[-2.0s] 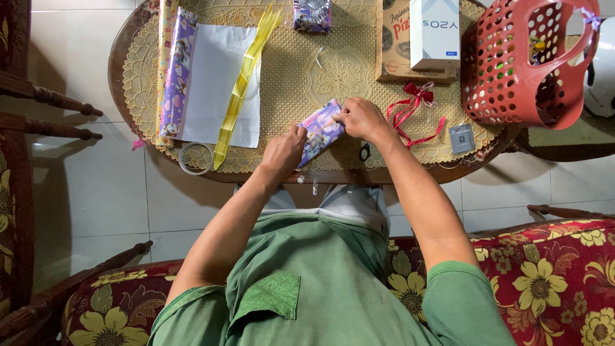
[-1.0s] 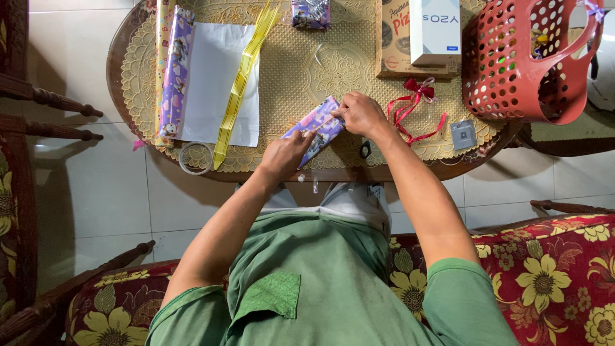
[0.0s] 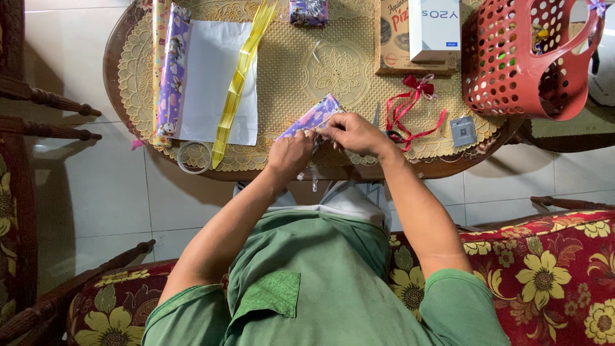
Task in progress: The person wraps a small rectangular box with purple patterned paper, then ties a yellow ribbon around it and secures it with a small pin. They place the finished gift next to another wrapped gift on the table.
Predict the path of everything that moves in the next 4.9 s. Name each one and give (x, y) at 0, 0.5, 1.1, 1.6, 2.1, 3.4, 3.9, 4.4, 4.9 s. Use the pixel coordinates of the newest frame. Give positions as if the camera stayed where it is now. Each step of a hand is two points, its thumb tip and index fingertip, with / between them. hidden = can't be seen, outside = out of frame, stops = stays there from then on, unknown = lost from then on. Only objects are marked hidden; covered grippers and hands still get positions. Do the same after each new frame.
left hand: (305, 142)/(311, 129) (308, 140)/(311, 126) (311, 150)/(310, 151) (333, 127)/(312, 140) (341, 129)/(307, 143) (318, 132)/(303, 133) (309, 151)/(307, 139) (311, 157)/(312, 138) (305, 155)/(315, 132)
right hand: (321, 131)/(329, 140) (362, 144)/(358, 142) (335, 155)/(337, 146) (307, 168)/(311, 162) (300, 156)/(301, 146) (324, 146)/(326, 144) (331, 135)/(332, 134) (327, 129)/(329, 130) (336, 129)/(336, 135)

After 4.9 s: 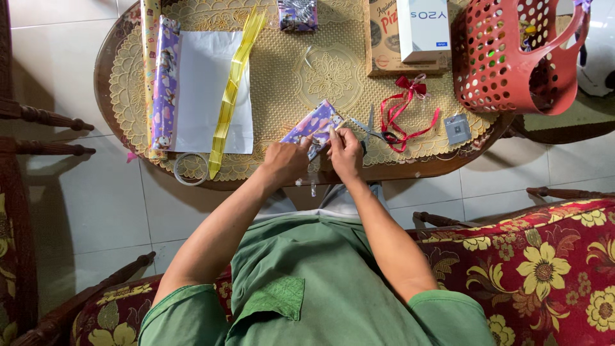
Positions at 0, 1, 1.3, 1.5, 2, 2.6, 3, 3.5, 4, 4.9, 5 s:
left hand: (301, 158)/(310, 135) (308, 158)/(311, 135) (311, 159)/(311, 134) (315, 157)/(312, 137) (312, 153)/(313, 140) (310, 152)/(314, 137) (308, 153)/(313, 136) (313, 151)/(314, 138) (313, 150)/(314, 137) (317, 145)/(312, 148) (316, 145)/(311, 147)
right hand: (331, 131)/(332, 137) (321, 146)/(323, 143) (324, 132)/(325, 132) (329, 125)/(330, 128) (323, 129)/(331, 130) (322, 141)/(324, 134) (323, 140)/(330, 136) (326, 141)/(332, 137) (328, 145)/(327, 140) (325, 135)/(326, 130) (324, 135)/(327, 133)

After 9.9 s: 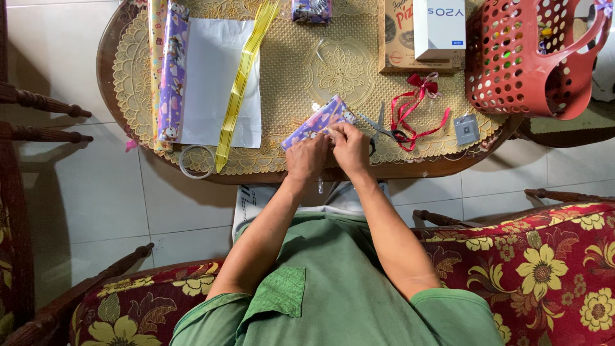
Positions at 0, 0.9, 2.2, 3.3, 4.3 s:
left hand: (327, 138)/(321, 140) (319, 140)/(320, 142) (317, 145)/(319, 141) (315, 140)/(312, 146) (304, 147)/(299, 150)
right hand: (332, 129)/(332, 127) (324, 131)/(323, 104) (320, 127)/(323, 117) (329, 117)/(333, 108) (337, 111)/(343, 105)

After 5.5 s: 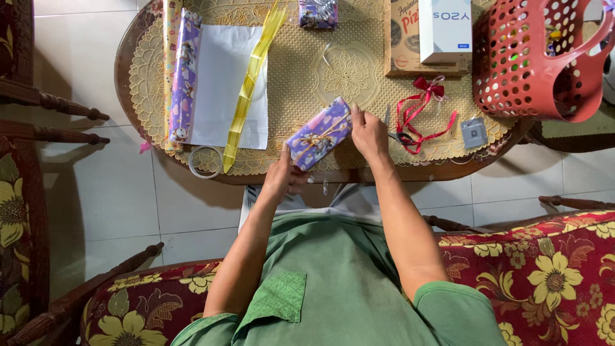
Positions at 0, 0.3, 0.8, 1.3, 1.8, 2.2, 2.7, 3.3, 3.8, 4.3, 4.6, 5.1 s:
rectangular gift box in purple paper: (320, 134) (310, 110) (305, 129) (313, 132) (314, 132) (314, 133) (308, 130) (305, 130) (308, 132) (312, 136) (311, 137) (314, 113)
gold ribbon with bow: (315, 138) (309, 93) (310, 126) (318, 129) (319, 129) (319, 130) (313, 128) (310, 129) (314, 131) (318, 135) (317, 137) (317, 118)
left hand: (283, 144)/(299, 161) (274, 137)/(274, 125) (271, 160)/(271, 134) (275, 142)/(277, 137) (304, 113)/(291, 120) (301, 119)/(292, 98) (286, 132)/(282, 135) (272, 128)/(268, 124) (263, 132)/(267, 122) (269, 145)/(269, 133) (265, 144)/(267, 133) (289, 143)/(294, 136)
right hand: (355, 106)/(356, 126) (377, 103)/(357, 106) (340, 132)/(337, 130) (345, 133)/(344, 129) (345, 134)/(344, 130) (346, 134)/(347, 126) (342, 136)/(341, 130) (344, 134)/(342, 121) (346, 137)/(348, 121) (351, 142)/(351, 125) (348, 147)/(352, 123) (329, 152)/(335, 139)

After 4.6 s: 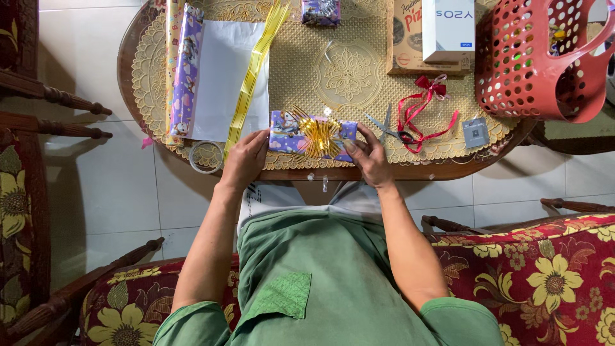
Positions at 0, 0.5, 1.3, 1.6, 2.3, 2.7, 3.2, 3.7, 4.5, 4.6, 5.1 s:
rectangular gift box in purple paper: (313, 136) (317, 112) (309, 111) (311, 114) (312, 114) (312, 113) (312, 113) (311, 116) stops
gold ribbon with bow: (319, 136) (320, 117) (309, 115) (311, 116) (313, 117) (312, 116) (312, 114) (312, 116) (310, 119) (312, 118) (314, 117)
left hand: (268, 141)/(271, 130) (292, 141)/(297, 135) (307, 141)/(307, 132) (302, 143)/(301, 137) (304, 143)/(305, 139) (304, 143)/(306, 139) (304, 146)/(307, 141) (303, 148)/(306, 141) (300, 150)/(305, 144) (301, 150)/(306, 146) (305, 147)/(309, 142)
right hand: (350, 146)/(355, 123) (331, 150)/(338, 138) (322, 151)/(318, 145) (343, 125)/(342, 126) (306, 89)/(323, 100) (305, 88)/(316, 95) (309, 84)/(317, 95) (311, 79)/(320, 93) (343, 111)/(336, 113) (340, 107)/(334, 111) (328, 142)/(325, 135)

